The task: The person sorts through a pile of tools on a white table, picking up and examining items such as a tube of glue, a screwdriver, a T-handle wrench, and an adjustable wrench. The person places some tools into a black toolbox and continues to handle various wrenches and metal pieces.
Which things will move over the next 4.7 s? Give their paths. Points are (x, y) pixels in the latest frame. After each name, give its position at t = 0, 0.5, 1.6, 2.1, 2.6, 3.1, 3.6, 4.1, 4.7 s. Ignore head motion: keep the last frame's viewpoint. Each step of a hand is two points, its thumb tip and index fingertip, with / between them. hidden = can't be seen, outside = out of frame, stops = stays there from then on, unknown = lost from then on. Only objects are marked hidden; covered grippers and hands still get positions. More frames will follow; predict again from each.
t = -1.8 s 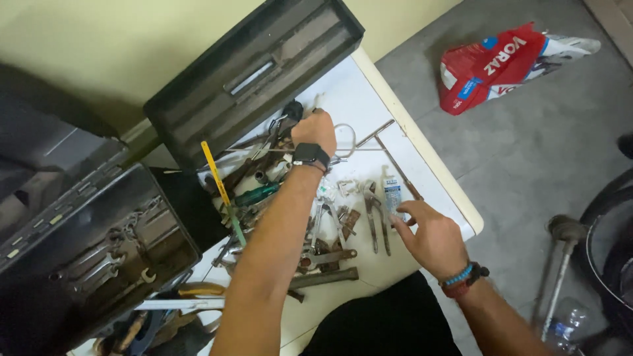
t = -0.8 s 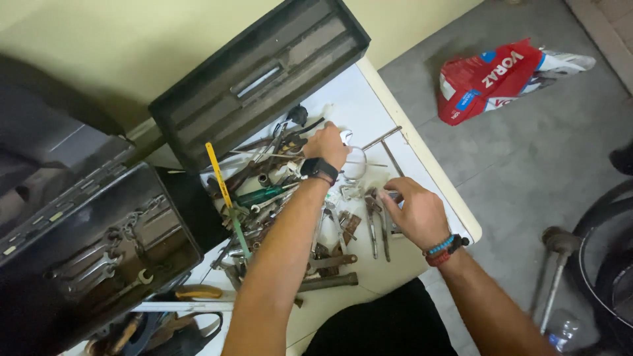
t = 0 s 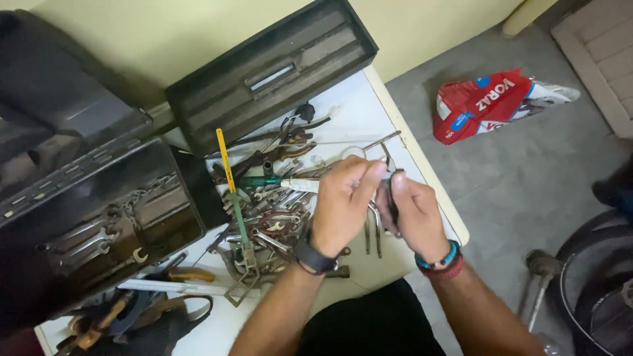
silver adjustable wrench: (390, 196) (409, 213) (398, 215) (404, 215) (401, 224) (402, 218) (396, 217) (391, 215) (394, 180)
left hand: (379, 163)/(387, 178) (399, 195)/(401, 230) (388, 192)/(388, 219) (396, 193)/(396, 219) (388, 196)/(395, 223) (389, 202)/(388, 225) (380, 197)/(392, 212) (379, 197)/(388, 220) (351, 174)/(363, 166)
right hand: (400, 174)/(388, 210) (418, 205)/(397, 244) (409, 207)/(389, 245) (412, 206)/(390, 241) (409, 208)/(383, 243) (410, 218)/(392, 256) (403, 214)/(381, 244) (402, 210)/(379, 244) (413, 190)/(402, 180)

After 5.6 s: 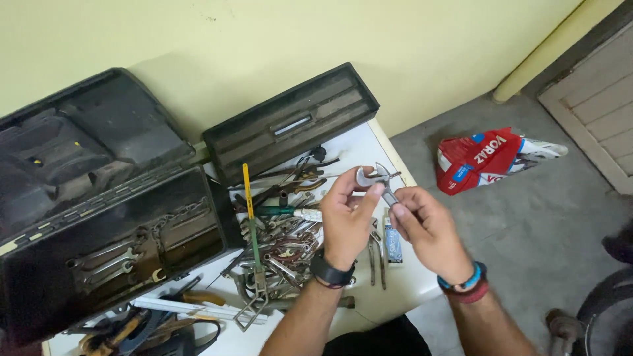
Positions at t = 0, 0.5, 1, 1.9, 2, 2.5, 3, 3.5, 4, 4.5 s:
silver adjustable wrench: (386, 192) (392, 192) (392, 192) (401, 220) (409, 227) (410, 233) (408, 234) (391, 216) stops
left hand: (380, 185)/(368, 166) (389, 187)/(388, 182) (389, 191)/(385, 184) (404, 210)/(405, 205) (414, 216)/(415, 210) (418, 227)/(415, 222) (411, 223)/(411, 218) (390, 204)/(385, 201) (355, 180)/(389, 203) (364, 192)/(390, 191)
right hand: (400, 207)/(390, 201) (405, 207)/(398, 202) (403, 209)/(396, 204) (434, 187)/(393, 175) (433, 195)/(390, 186) (442, 201)/(388, 213) (433, 198)/(384, 201) (398, 207)/(389, 228) (396, 218)/(390, 230) (397, 219)/(386, 244)

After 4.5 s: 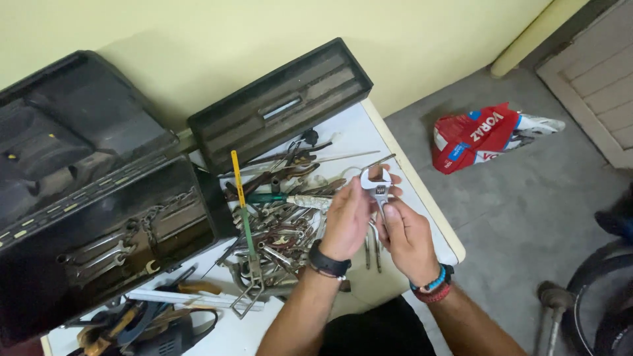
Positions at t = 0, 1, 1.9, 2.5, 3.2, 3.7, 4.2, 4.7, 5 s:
silver adjustable wrench: (381, 199) (382, 198) (410, 191) (366, 141) stops
crumpled white tube: (312, 201) (312, 201) (312, 201) (312, 201) (312, 201) (312, 201) (312, 201) (328, 184) (344, 186)
left hand: (356, 178)/(384, 176) (389, 200)/(393, 179) (323, 256)/(327, 243) (295, 271)/(298, 259) (293, 272)/(294, 260) (296, 284)/(289, 270) (301, 260)/(289, 241) (295, 262)/(285, 248) (294, 276)/(282, 257)
right hand: (392, 204)/(380, 230) (393, 206)/(381, 231) (415, 198)/(411, 198) (369, 148)/(370, 142) (373, 152)/(372, 140) (378, 242)/(380, 226) (328, 244)/(314, 227) (326, 230)/(322, 205) (338, 232)/(336, 206)

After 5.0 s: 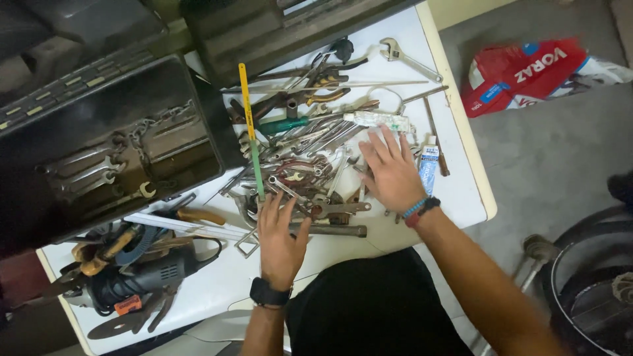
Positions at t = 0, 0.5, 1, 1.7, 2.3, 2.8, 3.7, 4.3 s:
crumpled white tube: (379, 121) (367, 127) (367, 127) (367, 127) (367, 127) (367, 127) (367, 127) hidden
green-handled screwdriver: (291, 124) (291, 124) (291, 124) (291, 124) (291, 124) (291, 124) (308, 131) (297, 137)
left hand: (306, 218)/(293, 196) (305, 238)/(279, 215) (252, 283)/(234, 261) (249, 276)/(236, 254) (251, 261)/(244, 242) (263, 241)/(263, 224) (214, 236)/(214, 222) (136, 250)/(142, 233)
right hand: (358, 174)/(360, 144) (372, 211)/(375, 179) (337, 257)/(340, 229) (314, 247)/(317, 226) (316, 242)/(318, 229) (280, 210)/(277, 183) (330, 127)/(338, 132) (308, 141)/(315, 134)

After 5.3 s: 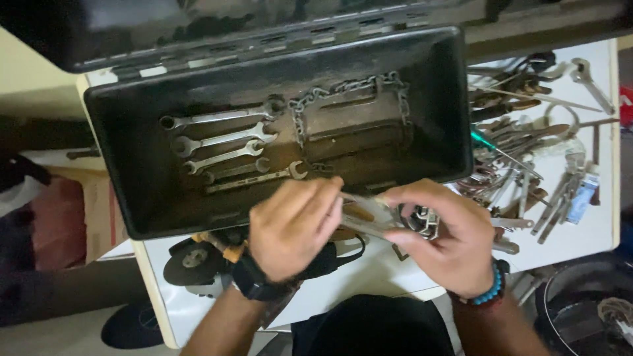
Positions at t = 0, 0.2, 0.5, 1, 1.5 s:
steel open-end spanner: (364, 212) (287, 152) (236, 134) stops
left hand: (338, 195)/(335, 184) (275, 158)/(272, 151) (239, 149)/(231, 143) (226, 144)/(214, 159) (223, 141)/(210, 155)
right hand: (385, 234)/(391, 197) (386, 214)/(392, 185) (372, 201)/(374, 177) (367, 194)/(368, 176) (374, 197)/(372, 182)

